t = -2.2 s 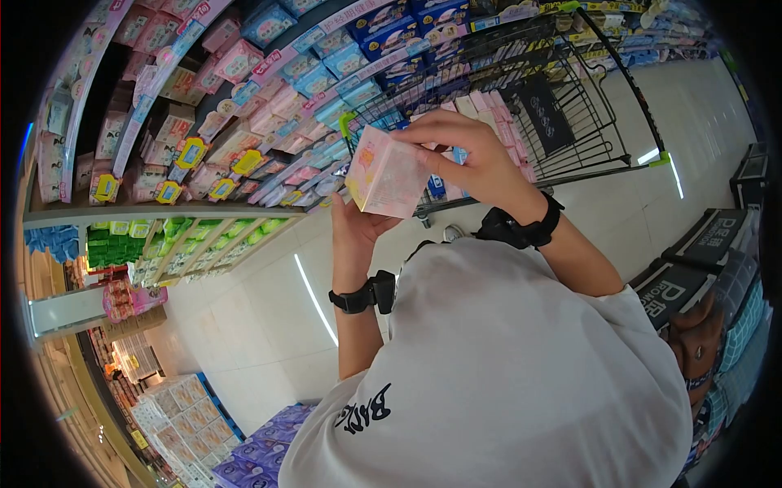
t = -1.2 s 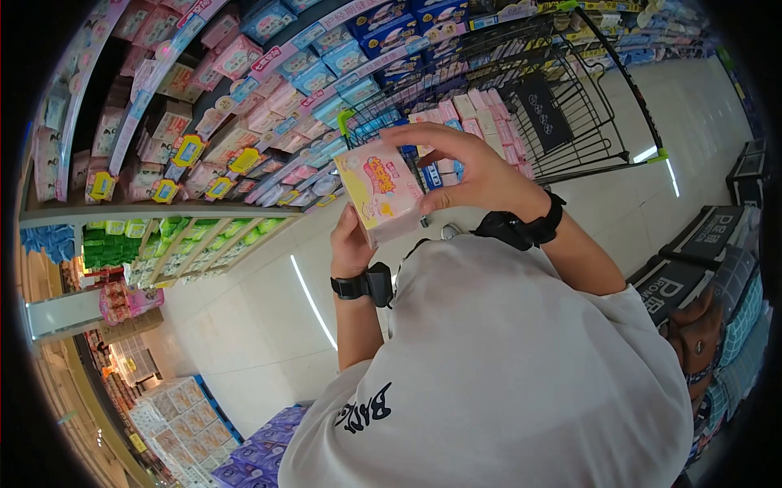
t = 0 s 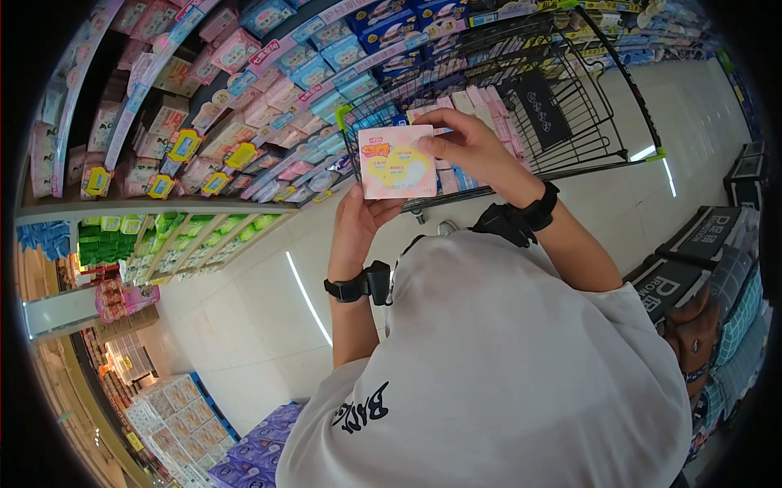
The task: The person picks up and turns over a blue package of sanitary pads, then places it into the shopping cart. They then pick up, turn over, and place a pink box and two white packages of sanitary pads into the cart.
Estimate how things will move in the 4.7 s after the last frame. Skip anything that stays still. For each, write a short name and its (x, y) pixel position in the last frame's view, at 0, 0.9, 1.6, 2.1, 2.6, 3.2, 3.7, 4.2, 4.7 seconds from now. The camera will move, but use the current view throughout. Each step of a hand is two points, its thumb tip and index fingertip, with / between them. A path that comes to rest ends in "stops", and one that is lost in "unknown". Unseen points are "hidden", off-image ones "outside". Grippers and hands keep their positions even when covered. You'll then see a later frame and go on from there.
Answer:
pink and yellow box: (397, 162) (403, 159) (393, 160) (407, 157) (418, 164) (431, 138) (440, 150) (426, 150) (426, 159)
dark blue sanitary pad package: (439, 170) (439, 170) (439, 170) hidden hidden hidden (427, 164) (408, 168) (411, 163)
left hand: (351, 183)/(382, 176) (379, 190)/(372, 163) (352, 175)/(392, 171) (361, 170)/(396, 172) (389, 174)/(394, 173) (394, 130)/(400, 134) (430, 163)/(409, 168) (413, 165)/(403, 174) (416, 159)/(403, 166)
right hand: (424, 141)/(416, 129) (439, 121)/(427, 118) (430, 133)/(412, 121) (423, 148)/(414, 127) (424, 137)/(425, 141) (447, 134)/(455, 140) (436, 150)/(451, 142) (425, 156)/(435, 147) (429, 167)/(436, 149)

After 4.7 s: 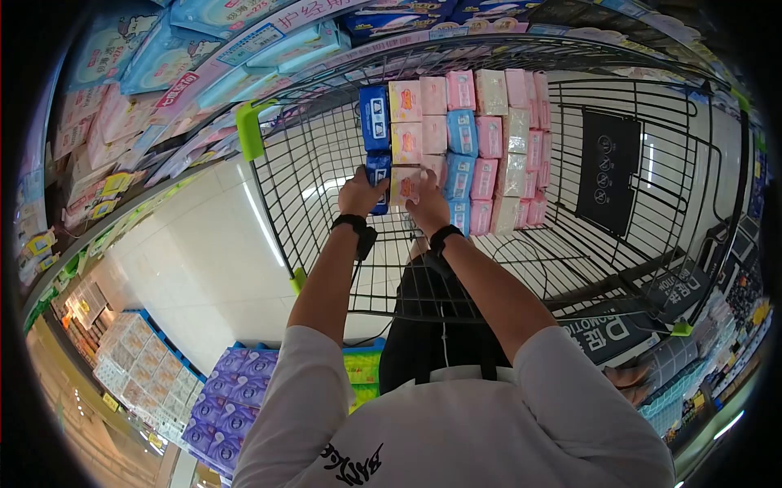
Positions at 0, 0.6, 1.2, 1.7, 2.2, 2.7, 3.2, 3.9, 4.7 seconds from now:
left hand: (388, 180)/(365, 179) (378, 176)/(352, 165) unknown
right hand: (407, 201)/(426, 170) (428, 198)/(427, 189) unknown

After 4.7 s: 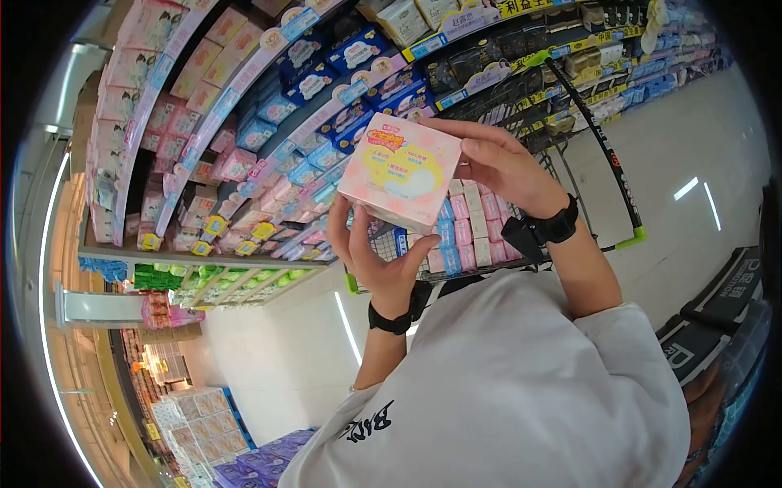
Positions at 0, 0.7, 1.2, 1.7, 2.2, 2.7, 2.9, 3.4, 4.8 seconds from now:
pink and yellow box: (400, 172) (465, 196) (482, 207) (474, 206) (482, 206) (460, 192) (457, 192) (442, 188) (460, 183)
left hand: (435, 230)/(356, 200) (470, 251)/(407, 167) (447, 239)/(439, 190) (443, 241)/(432, 194) (447, 245)/(435, 195) (451, 227)/(409, 177) (448, 226)/(409, 180) (388, 208)/(433, 189) (445, 229)/(416, 178)
right hand: (468, 143)/(425, 124) (502, 137)/(465, 136) (498, 154)/(460, 154) (506, 151)/(476, 150) (507, 155)/(478, 153) (492, 143)/(479, 182) (497, 146)/(479, 181) (497, 179)/(488, 170) (488, 190)/(473, 126)

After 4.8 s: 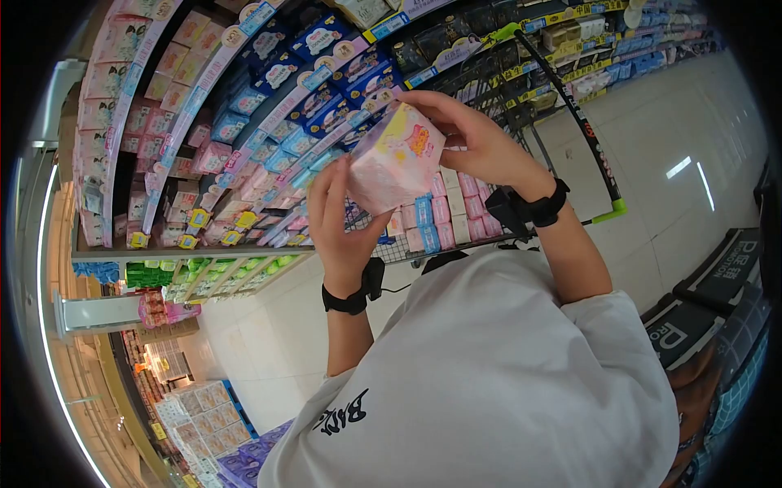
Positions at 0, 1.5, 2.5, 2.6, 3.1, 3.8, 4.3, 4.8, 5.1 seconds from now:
pink and yellow box: (395, 157) (357, 193) (337, 224) (336, 226) (373, 229) (403, 247) stops
black wire shopping cart with green corners: (473, 174) (473, 174) (473, 174) (473, 174) (473, 174) (473, 174) (473, 174) (350, 181) (413, 184)
left hand: (387, 205)/(343, 156) (332, 221)/(326, 199) (305, 232)/(321, 231) (300, 225)/(309, 217) (351, 224)/(357, 224) (395, 248)/(399, 251) (385, 233)/(389, 239) (308, 226)/(312, 223) (379, 266)/(375, 260)
right hand: (424, 162)/(404, 99) (382, 190)/(365, 145) (340, 184)/(343, 195) (341, 193)/(342, 197) (354, 219)/(374, 216) (396, 245)/(409, 240) (397, 239)/(403, 241) (434, 236)/(446, 238) (501, 246)/(508, 241)

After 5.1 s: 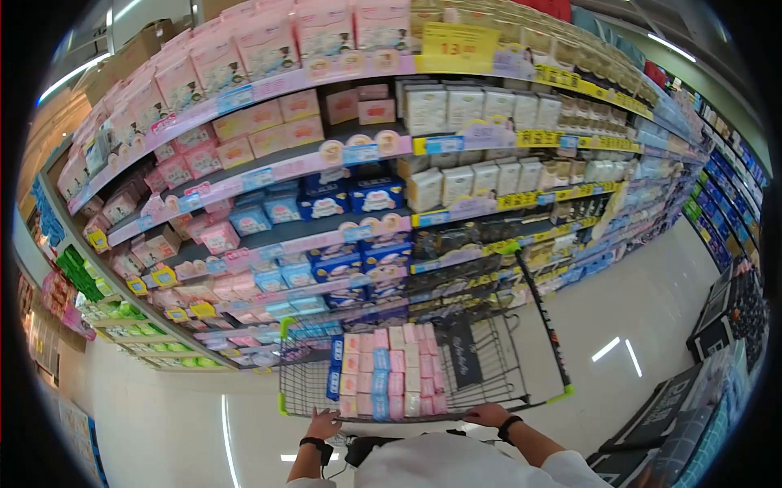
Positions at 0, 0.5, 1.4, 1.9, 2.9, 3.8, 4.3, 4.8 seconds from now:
white and gold sanitary pad package: (425, 111) (425, 111) (425, 111) (425, 111) (433, 108) (371, 362) (376, 375) (382, 367)
black wire shopping cart with green corners: (419, 364) (429, 365) (465, 350) (485, 339) stops
left hand: (338, 419)/(333, 412) (338, 424)/(333, 422) (389, 416)/(386, 414) (392, 207)/(389, 194) (430, 123)/(414, 99) (335, 367)/(334, 351) (372, 413)/(381, 410) (373, 405)/(359, 388)
right hand: (464, 421)/(468, 417) (483, 415)/(486, 412) (526, 398)/(529, 393) (506, 204)/(499, 195) (458, 116)/(462, 93) (387, 365)/(376, 355) (375, 354)/(364, 334) (402, 354)/(393, 334)

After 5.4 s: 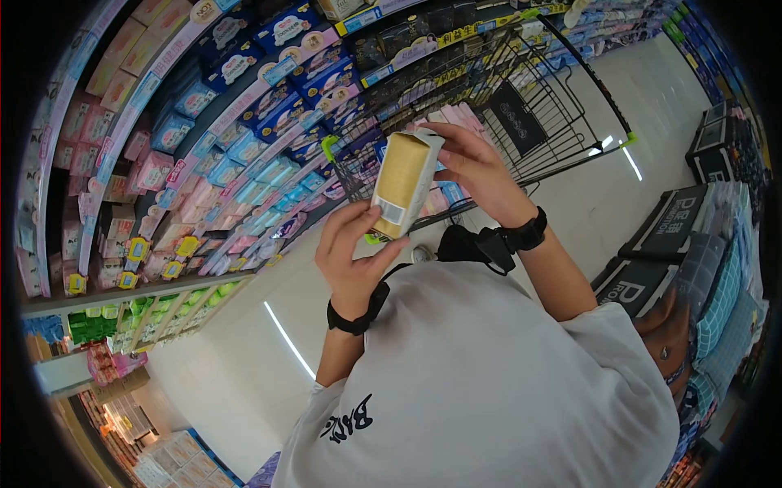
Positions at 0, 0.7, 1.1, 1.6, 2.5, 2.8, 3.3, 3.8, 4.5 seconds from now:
white and gold sanitary pad package: (406, 183) (394, 169) (379, 194) (387, 181) (366, 202) (366, 203) (356, 196) (366, 182) (369, 184)
left hand: (402, 233)/(374, 207) (358, 213)/(342, 192) (345, 216)/(326, 200) (352, 221)/(341, 193) (311, 218)/(336, 207) (313, 212)/(338, 215) (299, 204)/(333, 211) (332, 214)/(326, 201) (338, 220)/(335, 212)
right hand: (445, 152)/(425, 127) (443, 158)/(433, 120) (429, 204)/(415, 155) (425, 149)/(423, 142) (399, 162)/(398, 173) (398, 177)/(396, 189) (396, 172)/(398, 184) (390, 165)/(386, 155) (388, 179)/(368, 153)

